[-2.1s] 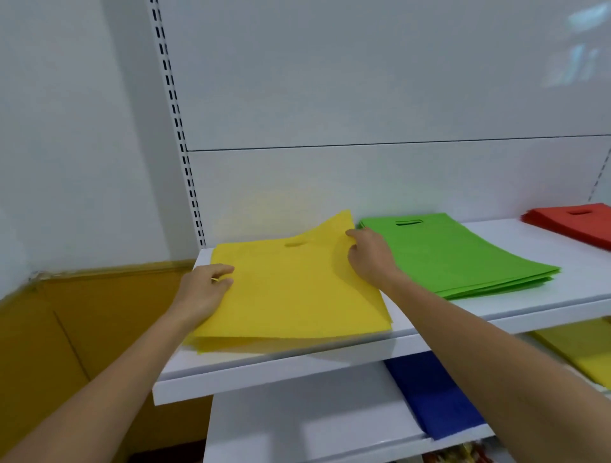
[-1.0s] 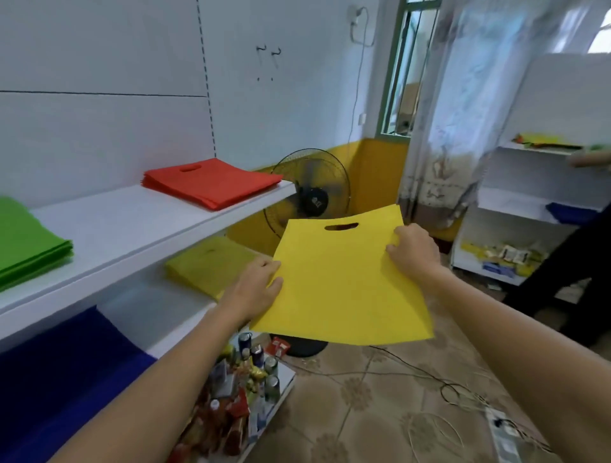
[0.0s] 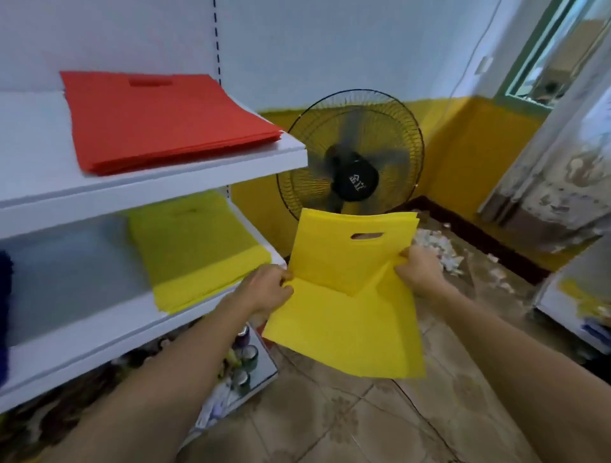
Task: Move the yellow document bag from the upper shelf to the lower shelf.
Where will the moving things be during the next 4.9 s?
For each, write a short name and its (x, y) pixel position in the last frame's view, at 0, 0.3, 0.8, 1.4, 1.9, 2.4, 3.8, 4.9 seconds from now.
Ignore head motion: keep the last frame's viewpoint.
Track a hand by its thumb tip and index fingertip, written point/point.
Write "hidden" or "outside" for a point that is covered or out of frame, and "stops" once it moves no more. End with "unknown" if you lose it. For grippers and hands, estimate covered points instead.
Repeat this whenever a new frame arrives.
yellow document bag: (348, 291) (271, 279) (201, 252) (192, 243) stops
left hand: (290, 285)/(291, 278) (217, 297)/(214, 289) (163, 272)/(147, 261) (132, 290)/(118, 275) unknown
right hand: (405, 269)/(404, 263) (318, 247)/(317, 242) (238, 214)/(231, 204) (218, 222)/(216, 208) outside unknown

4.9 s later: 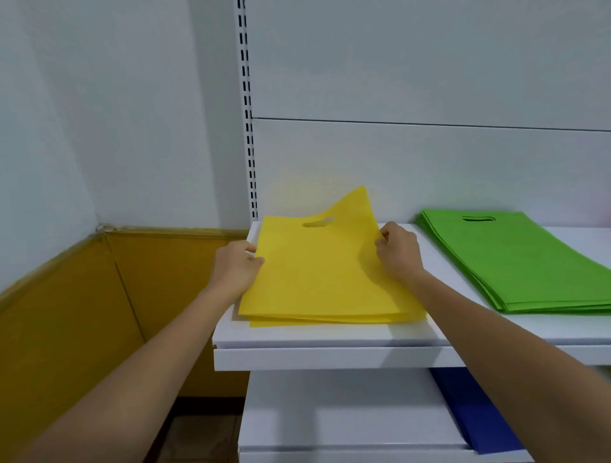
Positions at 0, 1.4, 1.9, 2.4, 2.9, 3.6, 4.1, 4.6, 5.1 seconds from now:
yellow document bag: (320, 265) outside hidden hidden outside outside outside outside hidden
left hand: (260, 253)/(254, 245) outside outside outside outside outside outside outside unknown

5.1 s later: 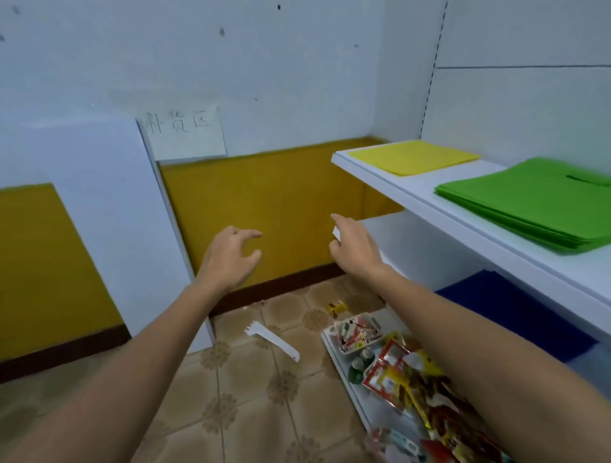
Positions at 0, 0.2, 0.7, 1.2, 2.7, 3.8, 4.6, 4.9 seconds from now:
yellow document bag: (412, 157) (412, 157) (412, 157) (412, 157) (394, 153) (497, 423) hidden hidden
left hand: (260, 246)/(262, 230) (260, 221)/(262, 205) (254, 185)/(255, 175) (291, 147)/(293, 140) (380, 143)/(384, 141) (488, 303)/(548, 300) unknown
right hand: (338, 238)/(335, 210) (331, 206)/(329, 181) (311, 176)/(312, 159) (332, 129)/(341, 117) (437, 154)/(441, 155) outside unknown

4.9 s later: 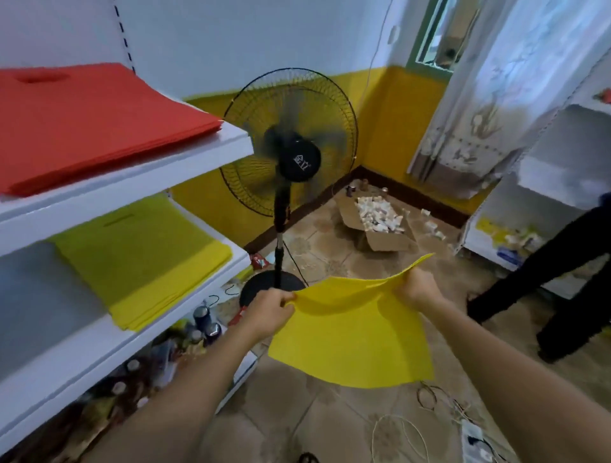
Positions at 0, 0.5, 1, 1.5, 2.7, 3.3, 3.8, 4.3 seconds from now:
yellow document bag: (353, 329) (173, 265) (144, 255) (139, 252) stops
left hand: (291, 303)/(296, 290) (123, 305)/(125, 298) (107, 293)/(93, 284) outside unknown
right hand: (398, 287)/(404, 292) (208, 233)/(208, 228) (177, 229)/(179, 225) (38, 306)/(4, 282) unknown

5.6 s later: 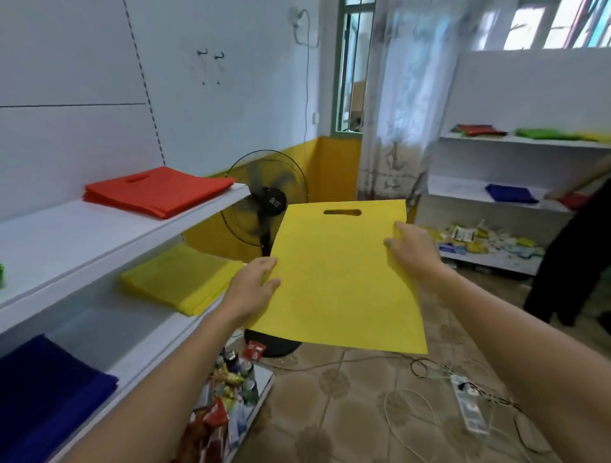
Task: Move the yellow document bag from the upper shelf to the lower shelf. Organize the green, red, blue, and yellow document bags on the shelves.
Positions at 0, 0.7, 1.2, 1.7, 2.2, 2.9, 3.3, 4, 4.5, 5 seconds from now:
yellow document bag: (341, 275) (352, 240) (277, 260) (218, 274) (195, 273) (169, 281) stops
left hand: (278, 276)/(274, 253) (313, 244)/(312, 232) (250, 274)/(241, 267) (196, 291)/(181, 291) (174, 297)/(162, 299) (128, 361)/(89, 373) outside outside outside outside
right hand: (390, 238)/(394, 234) (385, 223)/(388, 212) (294, 238)/(291, 230) (226, 244)/(222, 240) (206, 251)/(201, 249) (121, 313)/(86, 309) outside outside outside outside

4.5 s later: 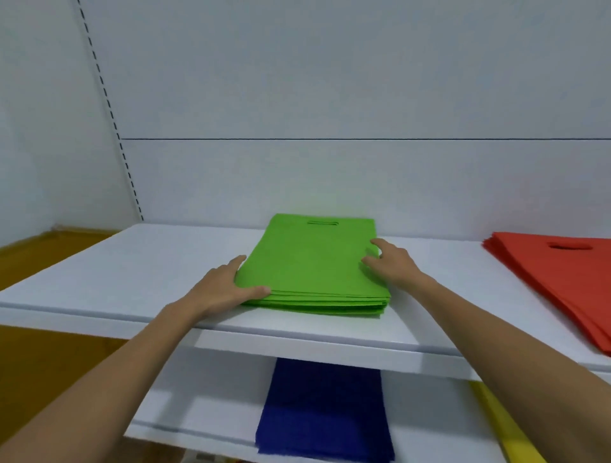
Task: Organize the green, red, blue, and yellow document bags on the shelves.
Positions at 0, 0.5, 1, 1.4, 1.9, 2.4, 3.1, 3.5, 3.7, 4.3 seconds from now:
stack of green document bags: (313, 261) (311, 261) (311, 262) (313, 260) (319, 266) (318, 274) (313, 260) stops
left hand: (272, 289)/(252, 256) (261, 314)/(253, 254) (255, 315)/(257, 255) (256, 304)/(255, 245) (270, 244)/(258, 227) (290, 246)/(273, 224) (256, 277)/(251, 247) (253, 295)/(249, 255) (254, 296)/(252, 254) (265, 291)/(255, 268)
right hand: (365, 256)/(372, 239) (340, 279)/(359, 256) (337, 323)/(353, 273) (345, 312)/(365, 267) (365, 245)/(385, 232) (355, 231)/(371, 220) (348, 260)/(363, 244) (339, 311)/(355, 271) (347, 312)/(363, 268) (344, 297)/(364, 269)

